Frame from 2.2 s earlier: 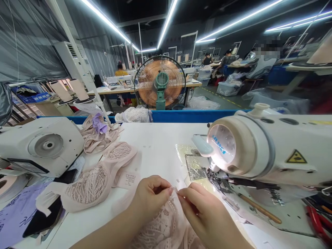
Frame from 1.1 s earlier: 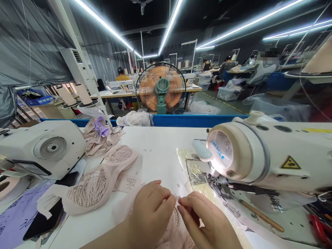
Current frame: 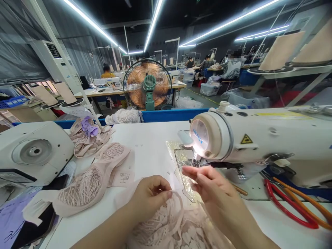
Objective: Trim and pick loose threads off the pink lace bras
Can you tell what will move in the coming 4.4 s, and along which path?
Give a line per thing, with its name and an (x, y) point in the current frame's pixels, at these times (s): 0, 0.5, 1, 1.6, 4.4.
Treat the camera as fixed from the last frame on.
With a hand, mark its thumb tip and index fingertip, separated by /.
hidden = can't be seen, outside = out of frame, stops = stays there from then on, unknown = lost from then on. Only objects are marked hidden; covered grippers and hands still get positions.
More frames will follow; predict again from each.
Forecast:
pink lace bra: (174, 225) (173, 222) (173, 221) (171, 215) (162, 224)
left hand: (172, 194)/(169, 195) (171, 188)/(168, 187) (171, 189)/(167, 188) (161, 179)/(162, 179) (163, 191)/(164, 196)

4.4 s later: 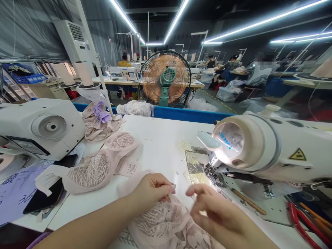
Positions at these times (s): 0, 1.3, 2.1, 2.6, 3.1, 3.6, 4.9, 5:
pink lace bra: (170, 223) (175, 220) (171, 214) (172, 213) (157, 208) (161, 207) (174, 224) (180, 222)
left hand: (174, 189)/(173, 195) (170, 185)/(168, 191) (169, 187)/(167, 193) (168, 186)/(166, 192) (167, 177)/(164, 183) (166, 180)/(166, 186) (156, 177)/(153, 187) (161, 178)/(157, 186)
right hand: (188, 205)/(191, 214) (179, 186)/(179, 190) (181, 176)/(180, 182) (180, 170)/(177, 178) (168, 188)/(160, 190) (171, 175)/(169, 180) unknown

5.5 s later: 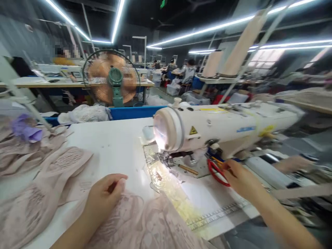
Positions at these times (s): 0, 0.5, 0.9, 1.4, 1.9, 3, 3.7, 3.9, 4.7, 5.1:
pink lace bra: (141, 221) (128, 225) (123, 222) (125, 223) (122, 221) (126, 224) (125, 220) (125, 221) (129, 227) (130, 236)
left hand: (126, 182)/(125, 186) (125, 184)/(125, 187) (123, 180)/(120, 185) (125, 183)/(123, 187) (125, 187)/(122, 188) (125, 188)/(127, 190) (126, 193)/(126, 196) (126, 193)/(128, 195) (126, 190)/(128, 191) (128, 190)/(124, 187)

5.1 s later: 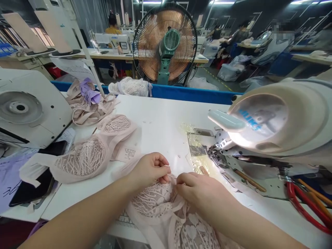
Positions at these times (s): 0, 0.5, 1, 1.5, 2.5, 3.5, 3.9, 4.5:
pink lace bra: (170, 213) (169, 212) (170, 213) (170, 214) (167, 209) (169, 206) (169, 201) (163, 205)
right hand: (197, 197)/(184, 200) (189, 188)/(187, 195) (198, 192)/(188, 196) (190, 193)/(186, 197) (175, 176)/(171, 181) (177, 164)/(181, 172) (176, 157)/(178, 163) (174, 166)/(164, 167)

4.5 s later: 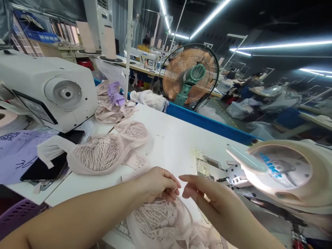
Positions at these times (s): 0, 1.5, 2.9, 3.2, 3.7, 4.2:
pink lace bra: (171, 225) (175, 233) (179, 229) (181, 230) (180, 230) (179, 225)
left hand: (180, 188)/(180, 188) (174, 197)/(180, 197) (185, 193)/(180, 198) (182, 194)/(181, 200) (182, 194)/(182, 201) (180, 194)/(178, 200)
right hand: (193, 187)/(181, 185) (196, 178)/(200, 179) (183, 187)/(183, 192) (182, 187)/(182, 191) stops

